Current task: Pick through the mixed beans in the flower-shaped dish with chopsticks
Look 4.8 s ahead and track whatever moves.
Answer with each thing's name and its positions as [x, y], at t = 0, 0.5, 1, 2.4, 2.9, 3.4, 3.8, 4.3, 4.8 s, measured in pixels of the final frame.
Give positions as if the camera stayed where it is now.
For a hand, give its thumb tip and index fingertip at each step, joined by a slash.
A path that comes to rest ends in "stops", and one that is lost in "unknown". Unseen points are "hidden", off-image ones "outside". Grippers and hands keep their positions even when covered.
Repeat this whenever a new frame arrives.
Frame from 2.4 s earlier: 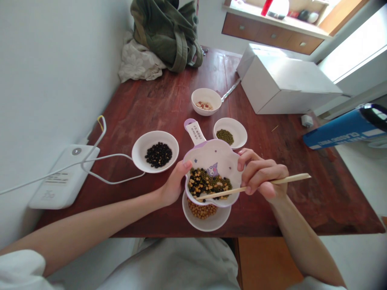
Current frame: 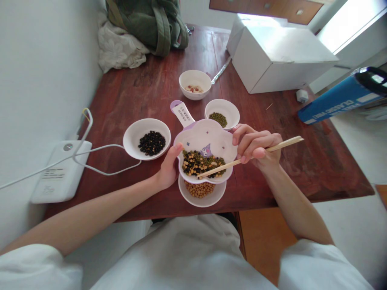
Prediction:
pair of wooden chopsticks: [250, 157] [250, 158] [252, 155] [266, 157] [271, 150] [262, 135] [268, 151] [281, 160] [279, 142]
left hand: [185, 140]/[202, 137] [187, 141]/[200, 139] [187, 140]/[200, 131] [189, 140]/[201, 132] [190, 140]/[204, 131] [189, 139]/[202, 132] [192, 142]/[199, 145] stops
right hand: [254, 157]/[242, 164] [256, 157]/[240, 166] [276, 141]/[249, 161] [306, 146]/[257, 169] [280, 136]/[255, 164] [250, 120]/[239, 147] [210, 192]/[246, 169] [225, 187]/[254, 183] [246, 169]/[248, 170]

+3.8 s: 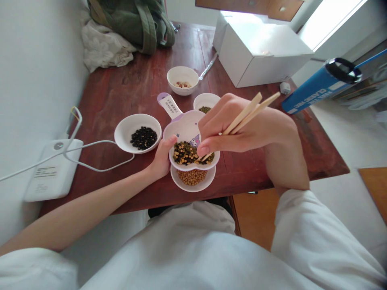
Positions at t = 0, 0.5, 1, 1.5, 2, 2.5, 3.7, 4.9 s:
pair of wooden chopsticks: [237, 128] [249, 135] [246, 120] [246, 122] [241, 119] hidden [236, 116] [242, 109]
right hand: [188, 163]/[225, 149] [203, 161]/[233, 161] [220, 144]/[227, 150] [202, 153]/[220, 154] [193, 149]/[218, 148] unknown

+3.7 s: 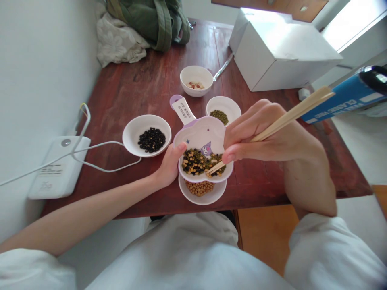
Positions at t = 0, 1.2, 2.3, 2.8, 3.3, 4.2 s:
pair of wooden chopsticks: [268, 132] [285, 128] [256, 141] [256, 147] [252, 150] [264, 152]
right hand: [213, 168]/[239, 163] [233, 157]/[239, 161] [209, 169]/[227, 170] [212, 178]/[218, 179] [214, 188]/[217, 180] [223, 193]/[229, 186]

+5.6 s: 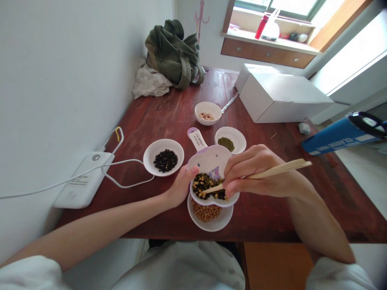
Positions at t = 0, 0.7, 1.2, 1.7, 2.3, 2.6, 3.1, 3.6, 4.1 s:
pair of wooden chopsticks: [257, 176] [262, 176] [255, 176] [267, 173] [254, 168] [251, 164] [251, 171] [254, 170] [254, 171]
right hand: [223, 197]/[232, 198] [228, 201]/[233, 201] [223, 197]/[228, 197] [234, 197]/[240, 200] [225, 189]/[230, 193] [226, 188]/[228, 191] [230, 199]/[229, 196] stops

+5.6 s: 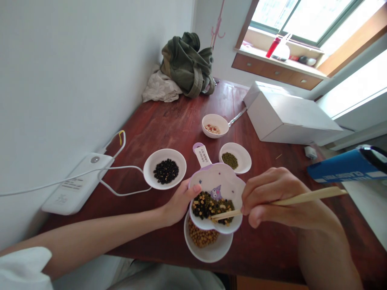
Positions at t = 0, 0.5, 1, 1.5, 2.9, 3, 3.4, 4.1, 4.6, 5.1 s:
pair of wooden chopsticks: [278, 203] [281, 203] [282, 204] [282, 206] [279, 207] [279, 207] [281, 211] [277, 209] [290, 213] [287, 208]
right hand: [245, 227]/[246, 228] [244, 223]/[247, 227] [244, 224]/[251, 229] [244, 229]/[249, 233] [240, 229]/[249, 230] [240, 230]/[247, 231] [241, 237]/[245, 235] [238, 234]/[241, 232] [249, 247]/[248, 237] [243, 225]/[252, 229]

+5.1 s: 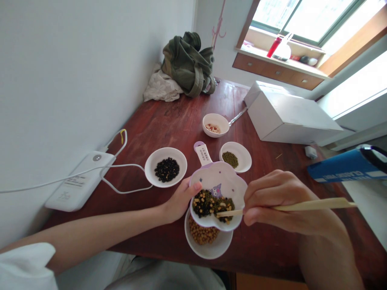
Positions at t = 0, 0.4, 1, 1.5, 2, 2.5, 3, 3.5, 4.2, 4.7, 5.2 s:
pair of wooden chopsticks: [285, 208] [283, 210] [282, 207] [282, 210] [288, 214] [267, 212] [273, 211] [273, 211] [283, 216] [280, 210] [272, 211]
right hand: [243, 223]/[251, 228] [240, 229]/[249, 230] [240, 221]/[248, 226] [240, 231]/[247, 230] [245, 244]/[246, 235] [229, 234]/[231, 225] [235, 240]/[233, 222] [234, 239]/[234, 227] [241, 247]/[240, 236] [231, 222]/[235, 222] [229, 228]/[232, 225]

